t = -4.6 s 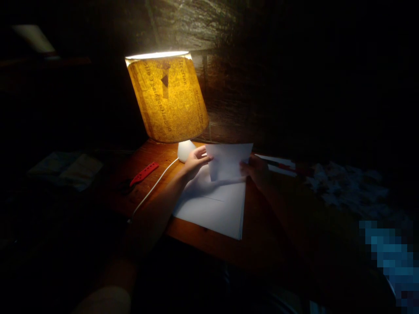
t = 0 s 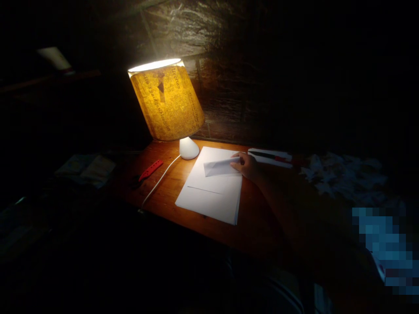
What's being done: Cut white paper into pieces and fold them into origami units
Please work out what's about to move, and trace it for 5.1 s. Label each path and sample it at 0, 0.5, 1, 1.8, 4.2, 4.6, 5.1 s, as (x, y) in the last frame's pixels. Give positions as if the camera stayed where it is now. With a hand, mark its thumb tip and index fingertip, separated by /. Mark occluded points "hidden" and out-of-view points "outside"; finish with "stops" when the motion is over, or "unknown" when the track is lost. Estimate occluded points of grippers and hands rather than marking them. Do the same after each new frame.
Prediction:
small folded white paper piece: (222, 167) (223, 167) (224, 167) (224, 166) (227, 158) (223, 156) (224, 156)
right hand: (230, 165)/(231, 161) (230, 165)/(231, 161) (230, 165)/(231, 161) (230, 166)/(232, 162) (234, 156)/(237, 153) (231, 154)/(234, 156) (232, 154)/(236, 157)

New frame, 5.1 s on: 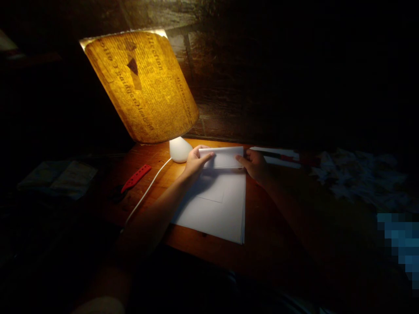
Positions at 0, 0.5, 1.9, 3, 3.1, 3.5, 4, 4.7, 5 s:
left hand: (215, 153)/(208, 151) (214, 153)/(207, 150) (215, 157)/(209, 151) (213, 163)/(211, 158) (214, 163)/(210, 157) (215, 162)/(208, 151) (216, 163)/(210, 151) (213, 159)/(211, 146) (221, 167)/(225, 160)
right hand: (232, 156)/(236, 158) (232, 155)/(235, 157) (232, 159)/(236, 157) (234, 164)/(233, 157) (234, 163)/(234, 156) (233, 164)/(236, 153) (231, 163)/(235, 152) (231, 166)/(232, 156) (231, 166)/(232, 157)

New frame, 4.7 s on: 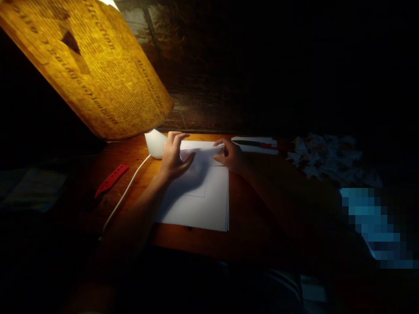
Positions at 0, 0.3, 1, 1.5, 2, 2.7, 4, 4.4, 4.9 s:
small folded white paper piece: (203, 156) (206, 155) (210, 157) stops
left hand: (195, 153)/(191, 139) (204, 160)/(208, 152) stops

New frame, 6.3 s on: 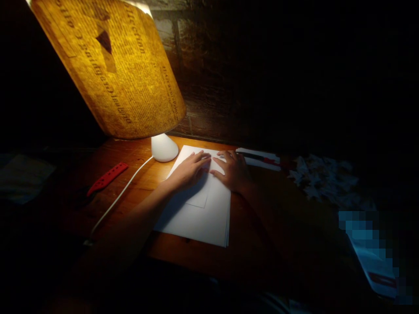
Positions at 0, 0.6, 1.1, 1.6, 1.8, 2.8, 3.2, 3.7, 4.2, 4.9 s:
small folded white paper piece: (211, 163) (210, 163) (210, 164) (209, 163) (209, 163) (226, 155) (224, 157) (218, 165) (211, 172) (210, 175)
flat white rectangular paper sheet: (196, 188) (196, 188) (196, 188) (196, 188) (196, 188) (204, 192) (202, 182) (204, 190) stops
left hand: (205, 169)/(212, 161) (204, 171)/(200, 162) (204, 173)/(194, 164) (202, 173)/(191, 162) (203, 172)/(191, 159) (205, 185)/(200, 168) (196, 179)/(210, 172) (198, 155)/(199, 152) (203, 166)/(208, 157) (213, 194)/(207, 168)
right hand: (209, 171)/(211, 161) (216, 166)/(220, 163) (217, 166)/(222, 162) (217, 167)/(223, 163) (217, 167)/(221, 157) (244, 150)/(243, 152) (243, 152)/(243, 154) (232, 156)/(231, 158) (218, 163)/(219, 163) (216, 168)/(216, 167)

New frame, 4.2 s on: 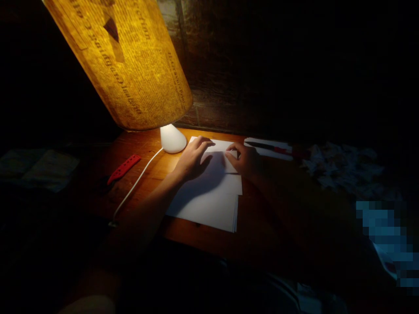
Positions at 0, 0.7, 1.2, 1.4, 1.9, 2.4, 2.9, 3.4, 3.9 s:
left hand: (211, 156)/(216, 147) (221, 183)/(215, 158) (218, 182)/(216, 159) (218, 183)/(217, 162) (217, 181)/(217, 166) (217, 181)/(218, 165) (217, 179)/(219, 165) (212, 172)/(213, 166) (201, 168)/(202, 168)
right hand: (225, 153)/(227, 153) (224, 158)/(223, 157) (209, 185)/(211, 160) (208, 186)/(211, 161) (207, 182)/(210, 163) (206, 181)/(212, 163) (207, 179)/(212, 163) (221, 165)/(226, 166) (231, 162)/(232, 164)

